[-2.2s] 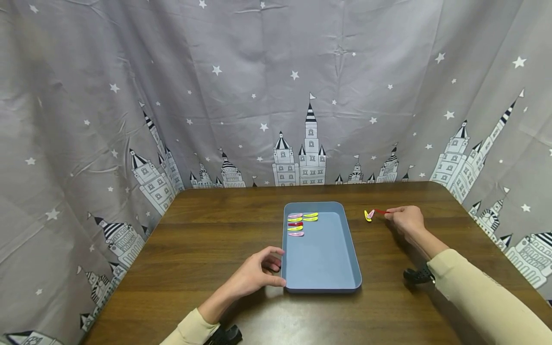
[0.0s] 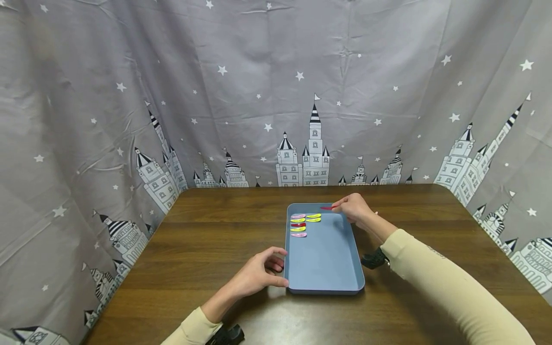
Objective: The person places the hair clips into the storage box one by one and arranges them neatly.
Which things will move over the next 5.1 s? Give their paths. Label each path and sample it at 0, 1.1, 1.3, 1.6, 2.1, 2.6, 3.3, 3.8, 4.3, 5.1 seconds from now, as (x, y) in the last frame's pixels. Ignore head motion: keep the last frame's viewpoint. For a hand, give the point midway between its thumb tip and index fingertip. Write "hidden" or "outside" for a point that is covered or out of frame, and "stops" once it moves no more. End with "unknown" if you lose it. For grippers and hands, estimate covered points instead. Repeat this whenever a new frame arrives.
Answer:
red hair clip: (328, 208) (316, 219) (316, 221) stops
right hand: (322, 209) (309, 220) (309, 221) (308, 223) (308, 224) (308, 225) (310, 219) (320, 212) (337, 206) (357, 208)

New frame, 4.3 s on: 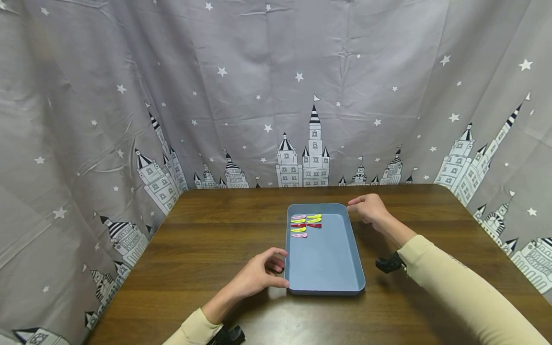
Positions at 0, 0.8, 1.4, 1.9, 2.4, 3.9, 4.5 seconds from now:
right hand: (337, 206) (357, 209) (365, 217) (365, 218) (363, 215) (366, 219) (368, 218)

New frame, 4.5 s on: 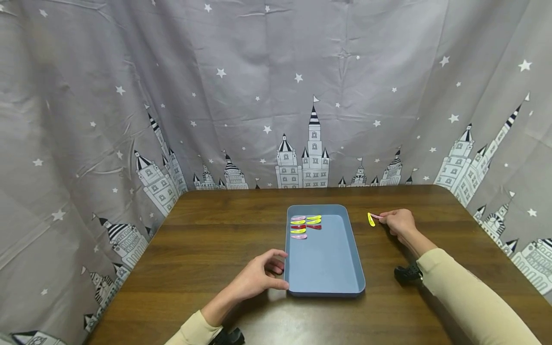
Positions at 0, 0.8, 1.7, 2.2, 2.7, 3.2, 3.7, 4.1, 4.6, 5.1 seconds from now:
pink hair clip: (377, 218) (376, 206) (353, 202) (341, 205) (328, 212) (318, 219) (313, 227) stops
right hand: (368, 219) (370, 208) (347, 203) (335, 206) (322, 213) (312, 220) (308, 228) stops

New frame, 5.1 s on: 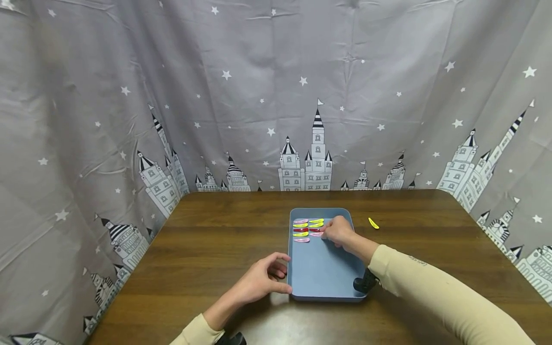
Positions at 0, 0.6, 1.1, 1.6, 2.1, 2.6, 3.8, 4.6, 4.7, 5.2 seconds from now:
right hand: (311, 234) (310, 234) (311, 234) (310, 232) (319, 219) (335, 209) (363, 215) (364, 225) stops

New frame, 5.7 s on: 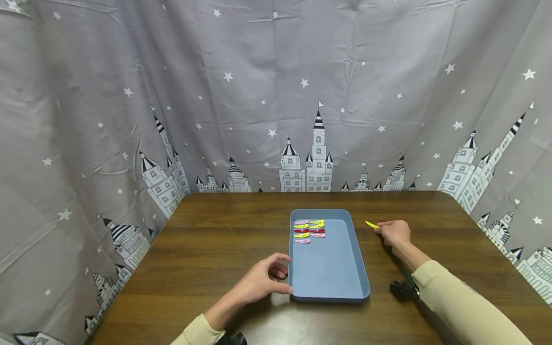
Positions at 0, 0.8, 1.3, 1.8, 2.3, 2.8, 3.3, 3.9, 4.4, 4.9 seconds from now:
yellow hair clip: (373, 225) (370, 226) (367, 221) (359, 220) (346, 224) (333, 226) (323, 233) (321, 240) stops
right hand: (365, 228) (363, 228) (360, 224) (353, 222) (339, 225) (326, 228) (317, 234) (315, 242) stops

